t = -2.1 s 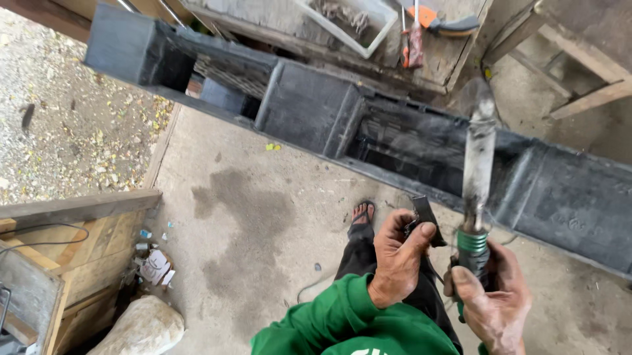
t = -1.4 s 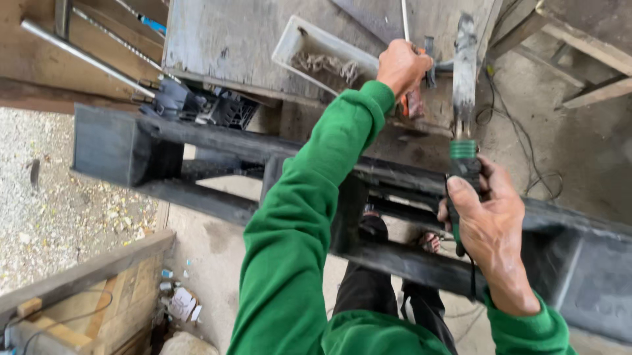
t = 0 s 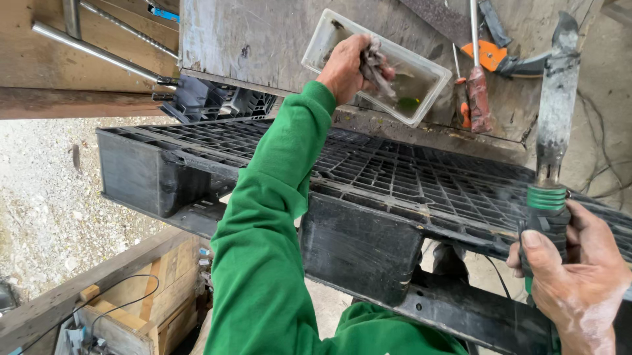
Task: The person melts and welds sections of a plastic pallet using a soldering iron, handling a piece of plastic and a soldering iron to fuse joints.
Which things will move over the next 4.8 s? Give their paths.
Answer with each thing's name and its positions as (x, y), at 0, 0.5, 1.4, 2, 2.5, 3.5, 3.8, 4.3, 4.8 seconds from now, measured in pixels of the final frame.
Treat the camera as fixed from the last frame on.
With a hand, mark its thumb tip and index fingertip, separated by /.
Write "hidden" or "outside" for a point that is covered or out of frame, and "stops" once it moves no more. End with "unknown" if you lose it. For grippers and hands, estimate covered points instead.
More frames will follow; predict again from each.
soldering iron with green handle: (549, 170) (536, 154) (486, 352) (462, 266) (455, 250) (441, 245) (448, 236) (441, 229) (440, 221)
wet grey rag: (375, 69) (388, 49) (375, 261) hidden hidden hidden hidden hidden hidden
left hand: (367, 39)/(376, 49) (376, 25)/(404, 31) (373, 262)/(365, 240) (404, 207)/(403, 204) (416, 182)/(415, 184) (377, 181)/(379, 181) (377, 180)/(378, 180) (378, 186)/(378, 184) (378, 189)/(379, 189)
right hand: (527, 235)/(552, 206) (519, 224)/(539, 190) outside (468, 304)/(479, 284) (460, 282)/(469, 263) (457, 277)/(451, 253) (451, 264)/(457, 248) (445, 259)/(447, 239) (442, 249)/(451, 231)

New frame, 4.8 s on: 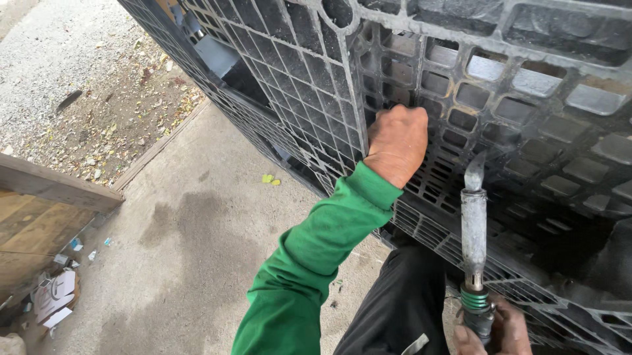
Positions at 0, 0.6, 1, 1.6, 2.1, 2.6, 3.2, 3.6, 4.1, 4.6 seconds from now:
soldering iron with green handle: (474, 264) (509, 274) (490, 199) (481, 169) (487, 149) (492, 160) (471, 172) (470, 169) (455, 176) (438, 185)
wet grey rag: hidden (385, 203) (402, 201) (394, 202) (355, 217) hidden hidden hidden hidden hidden
left hand: (413, 128)/(414, 130) (389, 211)/(389, 182) (399, 204)/(400, 187) (394, 207)/(394, 190) (350, 215)/(353, 205) (409, 241)/(412, 241) (406, 236)/(405, 225) (411, 266)/(414, 260) (457, 209)/(485, 208) (422, 208)/(453, 222)
right hand: (463, 321)/(488, 296) (509, 290)/(532, 264) (511, 252)/(524, 216) (517, 202)/(515, 179) (507, 196)/(525, 208) (512, 206)/(521, 202) (509, 213)/(496, 183) (516, 218)/(499, 182) (496, 226)/(490, 183) (483, 238)/(492, 202)

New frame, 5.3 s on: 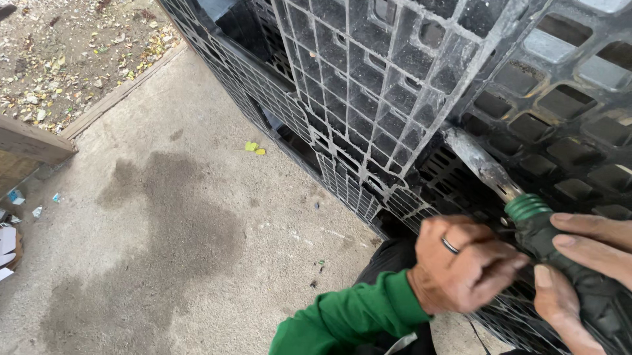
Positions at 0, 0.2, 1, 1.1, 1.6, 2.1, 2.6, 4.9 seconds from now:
soldering iron with green handle: (518, 200) (506, 194) (510, 189) (505, 189) (503, 186) (508, 184) (507, 177) (510, 182)
left hand: (527, 267)/(517, 249) (509, 265)/(495, 230) (478, 256)/(459, 215) (475, 255)/(459, 217) (428, 172)/(388, 156) (419, 167)/(393, 145) (420, 166)/(385, 139) (424, 171)/(403, 145)
right hand: (538, 270)/(572, 244) (526, 254)/(553, 227) (543, 249)/(563, 220) (536, 254)/(561, 229) (530, 259)/(558, 233) (537, 251)/(565, 236) (539, 236)/(566, 217) (544, 248)/(565, 226)

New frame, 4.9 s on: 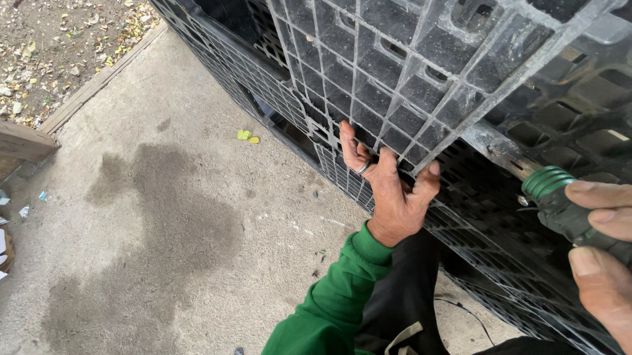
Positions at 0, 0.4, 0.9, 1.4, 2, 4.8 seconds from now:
left hand: (434, 166)/(410, 136) (434, 167)/(405, 134) (435, 169)/(405, 133) (436, 171)/(404, 137) (433, 170)/(406, 140) (434, 180)/(407, 149)

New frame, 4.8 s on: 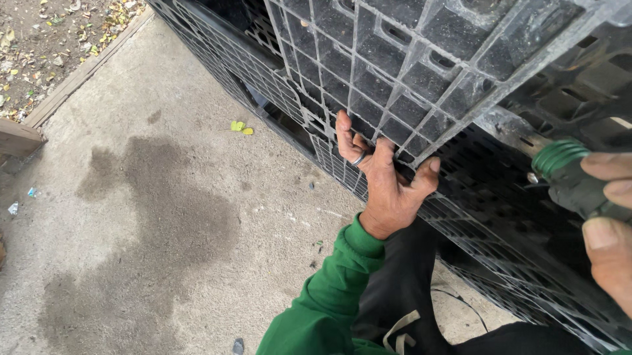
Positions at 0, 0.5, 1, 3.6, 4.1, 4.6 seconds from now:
soldering iron with green handle: hidden hidden (541, 134) hidden hidden (553, 191)

